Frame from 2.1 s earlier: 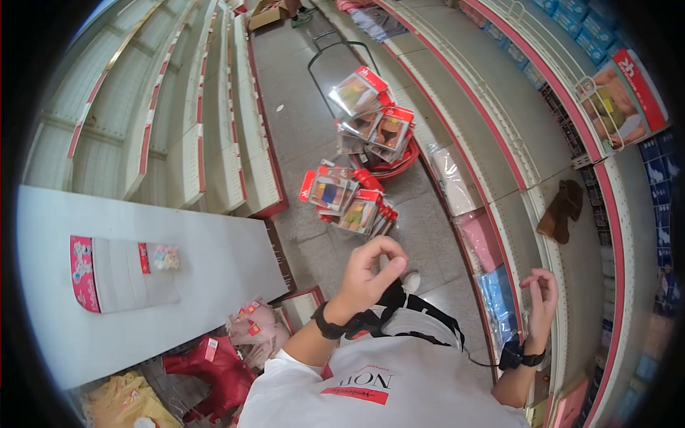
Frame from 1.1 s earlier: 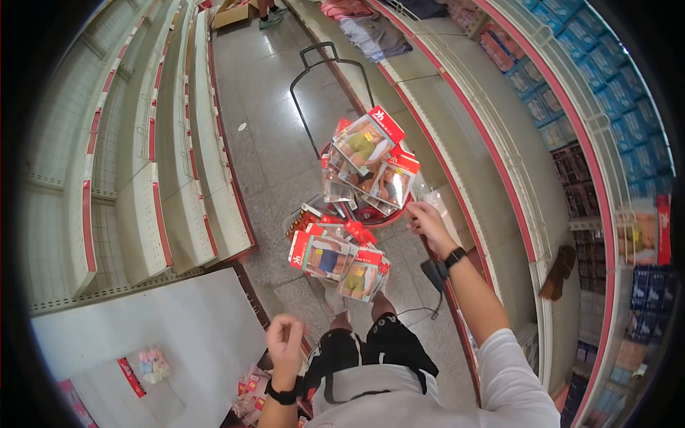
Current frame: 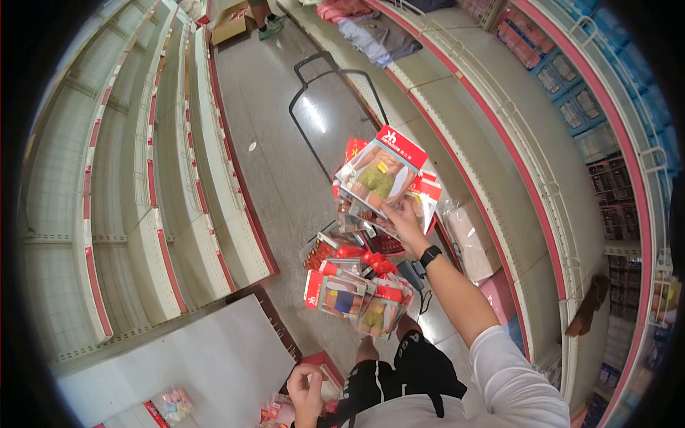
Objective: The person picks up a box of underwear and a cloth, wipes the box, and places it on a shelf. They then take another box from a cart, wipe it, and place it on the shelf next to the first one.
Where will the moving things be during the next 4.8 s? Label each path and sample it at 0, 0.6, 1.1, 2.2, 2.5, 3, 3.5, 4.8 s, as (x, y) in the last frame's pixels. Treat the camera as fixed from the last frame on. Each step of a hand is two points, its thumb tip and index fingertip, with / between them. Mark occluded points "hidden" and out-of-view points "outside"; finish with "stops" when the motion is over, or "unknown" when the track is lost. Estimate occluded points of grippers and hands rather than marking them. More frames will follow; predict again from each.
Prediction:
red underwear box with green boxers picture: (382, 168) (449, 329) outside outside outside (568, 367) (556, 373) outside
brown cloth: (589, 305) (589, 305) (589, 305) (589, 305) (589, 305) (589, 305) (592, 334) outside
left hand: (315, 371)/(315, 374) (330, 416)/(329, 407) outside outside outside (550, 388)/(552, 362) (534, 395)/(537, 371) outside
right hand: (385, 205)/(389, 201) (447, 377)/(461, 340) outside outside outside (580, 348)/(591, 338) (593, 344)/(596, 338) outside

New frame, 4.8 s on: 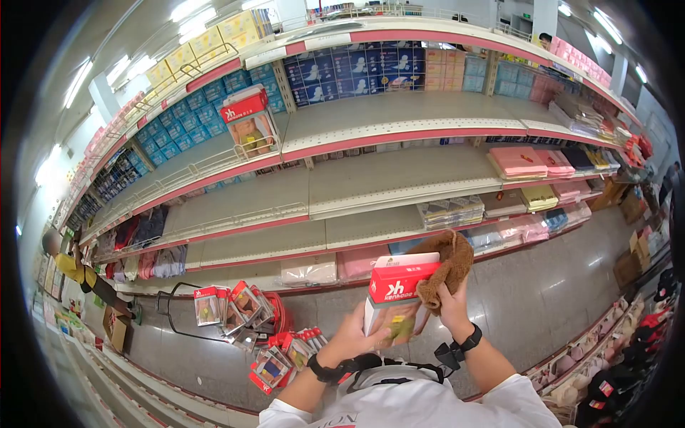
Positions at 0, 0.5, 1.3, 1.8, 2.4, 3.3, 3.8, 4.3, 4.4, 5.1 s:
red underwear box with green boxers picture: (400, 302) (380, 269) (395, 290) (366, 276) (370, 273) (369, 265) (384, 276) (387, 269) (392, 280) (387, 289)
brown cloth: (448, 265) (429, 259) (439, 260) (420, 292) (410, 289) (406, 282) (429, 264) (423, 275) (437, 260) (423, 282)
left hand: (388, 328)/(377, 298) (374, 299)/(363, 278) (385, 317)/(374, 288) (361, 303)/(346, 279) (362, 299)/(348, 278) (362, 297)/(346, 276) (375, 306)/(362, 281) (374, 299)/(361, 276) (379, 305)/(368, 282) (378, 319)/(365, 291)
right hand: (433, 283)/(448, 258) (416, 277)/(427, 254) (428, 277)/(428, 262) (416, 299)/(420, 278) (404, 289)/(409, 270) (399, 289)/(404, 268) (418, 272)/(424, 256) (418, 279)/(424, 257) (425, 269)/(432, 251) (417, 284)/(422, 266)

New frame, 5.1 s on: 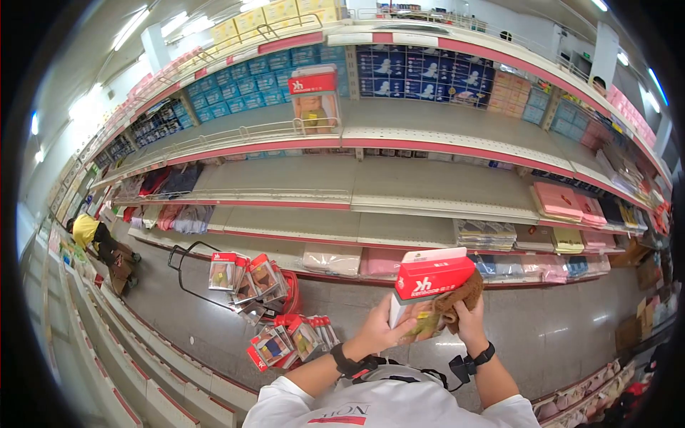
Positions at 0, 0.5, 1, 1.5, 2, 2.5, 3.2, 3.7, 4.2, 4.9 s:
red underwear box with green boxers picture: (428, 296) (410, 305) (353, 280) (331, 267) (373, 255) (368, 246) (393, 234) (405, 256) (388, 271) (393, 276)
brown cloth: (459, 296) (439, 293) (384, 262) (362, 257) (389, 242) (400, 262) (418, 274) (444, 255) (437, 284) (422, 294)
left hand: (413, 324)/(406, 294) (406, 348)/(414, 326) (366, 339)/(366, 292) (348, 311)/(342, 271) (385, 305)/(381, 267) (381, 299)/(381, 262) (394, 274)/(401, 257) (393, 281)/(390, 254) (369, 273)/(369, 252) (373, 270)/(376, 249)
right hand: (454, 298)/(461, 281) (427, 310)/(444, 285) (370, 284)/(379, 255) (357, 270)/(372, 241) (378, 257)/(387, 233) (392, 292)/(396, 261) (410, 313)/(413, 301) (429, 268)/(441, 247) (424, 287)/(418, 265) (399, 312)/(396, 263)

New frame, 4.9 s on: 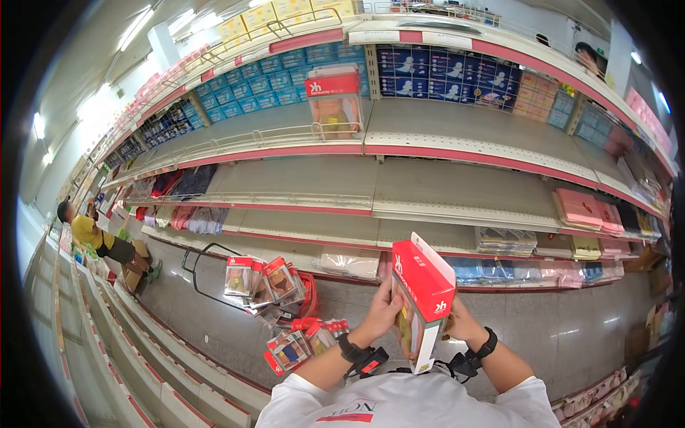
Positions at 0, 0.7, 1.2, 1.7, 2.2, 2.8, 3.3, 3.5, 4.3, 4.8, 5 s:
red underwear box with green boxers picture: (421, 302) (423, 292) (411, 293) (405, 284) (383, 274) (394, 281) (393, 256) (374, 257) (367, 264) (392, 304) (382, 304)
brown cloth: (448, 321) (461, 318) (468, 292) (459, 287) (477, 282) (473, 281) (411, 290) (406, 288) (456, 262) (466, 293) (457, 310)
left hand: (401, 298)/(403, 271) (405, 293)/(394, 261) (399, 299)/(397, 275) (392, 296)/(382, 273) (362, 275)/(365, 263) (376, 287)/(372, 271) (384, 284)/(380, 264) (357, 270)/(358, 256) (330, 268)/(345, 252) (364, 296)/(366, 278) (358, 308)/(363, 283)
right hand: (425, 337)/(424, 288) (435, 336)/(437, 284) (451, 306)/(456, 280) (442, 301)/(452, 273) (479, 284)/(487, 265) (477, 292)/(478, 276) (395, 323)/(398, 292) (412, 308)/(413, 287) (463, 264)/(450, 253) (426, 321)/(422, 299) (429, 318)/(423, 292)

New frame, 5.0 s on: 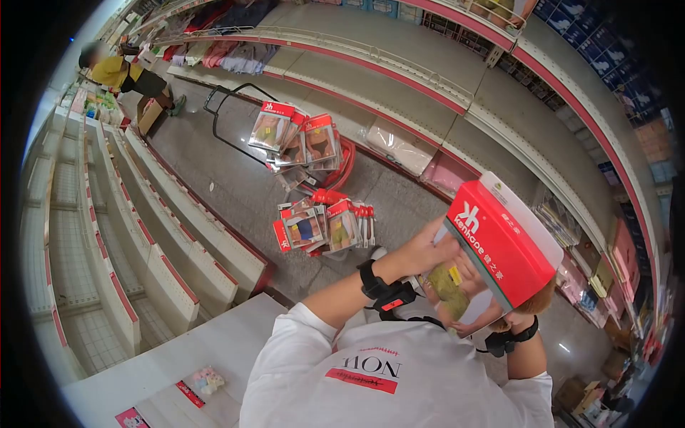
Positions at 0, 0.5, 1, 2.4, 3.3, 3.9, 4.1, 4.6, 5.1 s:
red underwear box with green boxers picture: (487, 257) (487, 223) (503, 215) (523, 257) (473, 289) (486, 301) (489, 301) (508, 294) (508, 302)
brown cloth: (538, 297) (558, 239) (528, 239) (591, 286) (543, 328) (548, 326) (551, 327) (573, 350) (556, 317)
left hand: (459, 248)/(468, 212) (467, 235)/(464, 203) (495, 246)/(491, 211) (500, 285)/(501, 246) (483, 301)/(500, 277) (482, 308)/(502, 289) (482, 309)/(504, 289) (487, 302)/(510, 284) (484, 305)/(510, 291)
right hand: (515, 292)/(509, 248) (555, 254)/(561, 234) (493, 263)/(517, 230) (599, 316)/(601, 284) (547, 318)/(573, 296) (558, 316)/(575, 311) (561, 321)/(577, 313) (570, 334)/(594, 327) (566, 302)/(576, 296)

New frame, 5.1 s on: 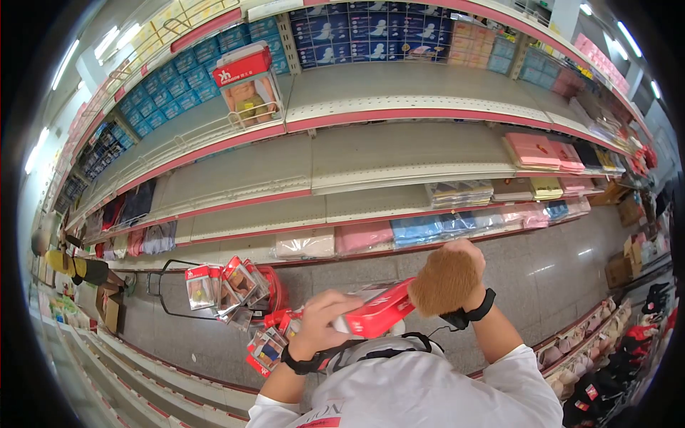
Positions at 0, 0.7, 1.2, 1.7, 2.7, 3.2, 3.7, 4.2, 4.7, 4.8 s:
red underwear box with green boxers picture: (375, 309) (382, 309) (386, 296) (345, 271) (364, 317) (367, 294) (372, 314) (372, 303) (364, 308) (363, 310)
brown cloth: (443, 282) (427, 301) (468, 272) (478, 252) (409, 312) (458, 251) (420, 306) (449, 271) (407, 305) (411, 302)
left hand: (359, 324)/(359, 303) (370, 320)/(380, 298) (361, 317)/(356, 289) (329, 298)/(307, 270) (353, 327)/(359, 307) (344, 312)/(336, 291) (356, 324)/(365, 301) (349, 317)/(343, 293) (354, 318)/(361, 296) (351, 320)/(358, 298)
right hand: (442, 265)/(447, 252) (420, 292)/(424, 274) (450, 272)/(449, 262) (497, 243)/(489, 230) (411, 300)/(415, 286) (450, 250)/(457, 232) (415, 292)/(422, 277) (446, 261)/(448, 246) (403, 294)/(410, 273) (409, 290)/(415, 270)

